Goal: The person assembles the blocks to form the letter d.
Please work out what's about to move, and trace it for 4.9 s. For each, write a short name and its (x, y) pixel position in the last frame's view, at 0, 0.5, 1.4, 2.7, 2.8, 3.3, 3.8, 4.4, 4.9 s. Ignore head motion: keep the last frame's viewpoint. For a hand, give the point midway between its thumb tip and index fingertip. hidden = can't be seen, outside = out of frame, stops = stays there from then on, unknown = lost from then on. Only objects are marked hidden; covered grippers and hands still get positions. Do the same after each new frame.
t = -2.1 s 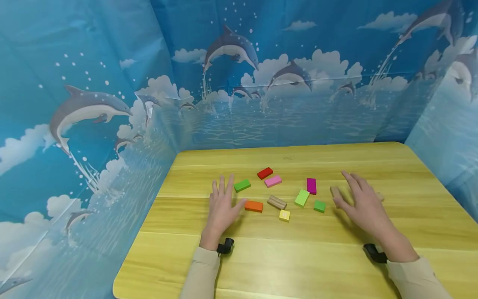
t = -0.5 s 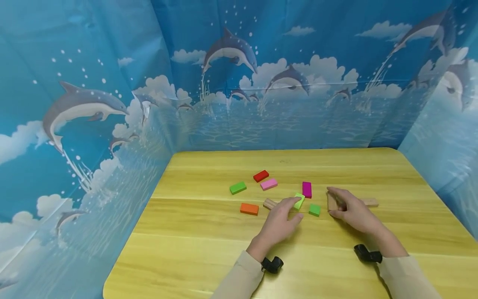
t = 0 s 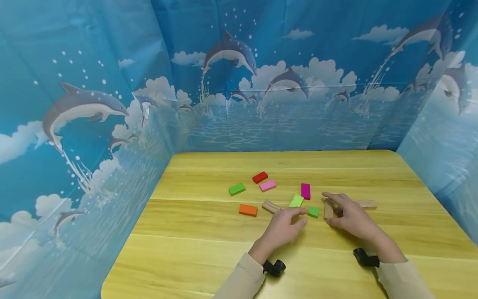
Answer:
long wooden plank block: (329, 210) (320, 215) (309, 223) (310, 227) stops
small green square block: (314, 212) (311, 212) (298, 205) stops
right hand: (331, 207) (322, 213) (311, 218) (313, 222) (313, 222) (318, 219) (324, 210) (335, 200) (346, 198)

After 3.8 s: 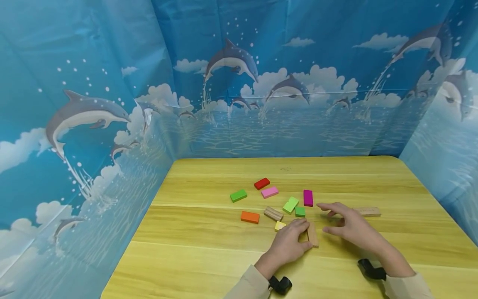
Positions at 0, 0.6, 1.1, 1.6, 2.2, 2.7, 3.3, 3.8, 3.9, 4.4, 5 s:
long wooden plank block: (367, 212) (367, 212) (367, 212) (367, 212) (367, 212) (365, 213) (364, 214) (363, 215) (362, 215) (358, 215) (351, 215)
right hand: (327, 217) (338, 207) (349, 204) (359, 203) (363, 206) (366, 209) (367, 213) (367, 214) (366, 214) (362, 211) (354, 207)

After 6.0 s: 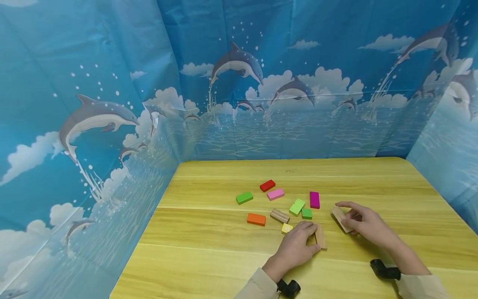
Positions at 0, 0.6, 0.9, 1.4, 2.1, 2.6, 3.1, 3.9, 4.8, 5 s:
long wooden plank block: (342, 220) (330, 219) (328, 217) (321, 214) (316, 212) stops
right hand: (345, 211) (334, 210) (332, 208) (326, 206) (322, 206) (322, 208) (322, 208) (327, 194) (315, 190) (315, 191)

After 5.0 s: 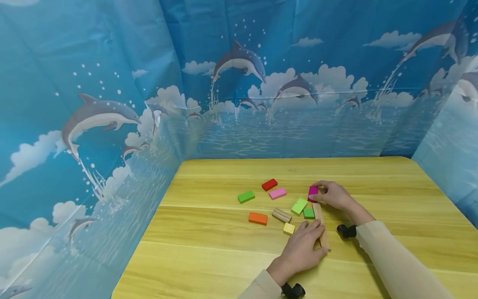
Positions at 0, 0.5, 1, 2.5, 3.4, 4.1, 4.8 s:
long wooden plank block: (325, 238) (325, 238) (325, 238) (326, 239) (329, 246) stops
long wooden plank block: (317, 213) (317, 213) (317, 213) (317, 213) (317, 213) (324, 221) (323, 220)
magenta block: (313, 194) (313, 193) (313, 192) (315, 194) (317, 200) stops
right hand: (318, 191) (319, 191) (318, 191) (320, 193) (322, 198) (323, 200) (317, 192)

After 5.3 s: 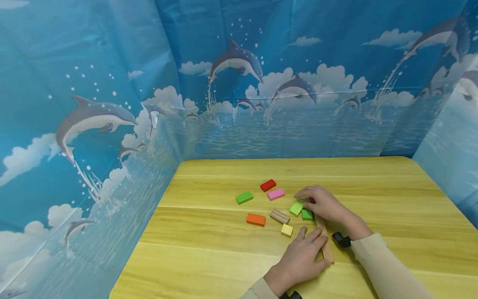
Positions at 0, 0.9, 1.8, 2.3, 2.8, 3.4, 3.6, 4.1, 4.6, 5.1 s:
lime green block: (297, 208) (297, 209) (297, 207) (303, 195) (306, 188) (313, 184) (313, 182) (313, 183) (311, 188) (312, 188)
right hand: (306, 200) (300, 210) (301, 208) (304, 195) (309, 188) (315, 183) (316, 181) (317, 181) (316, 185) (317, 185)

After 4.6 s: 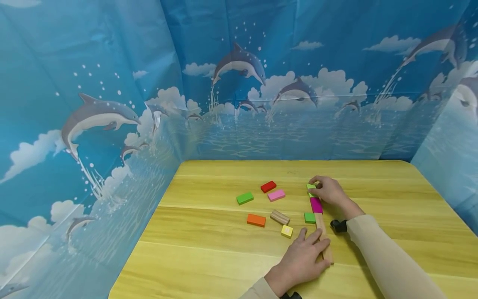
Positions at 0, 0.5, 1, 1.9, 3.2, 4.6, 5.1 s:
right hand: (316, 187) (317, 187) (319, 188) (325, 207) (327, 230) unknown

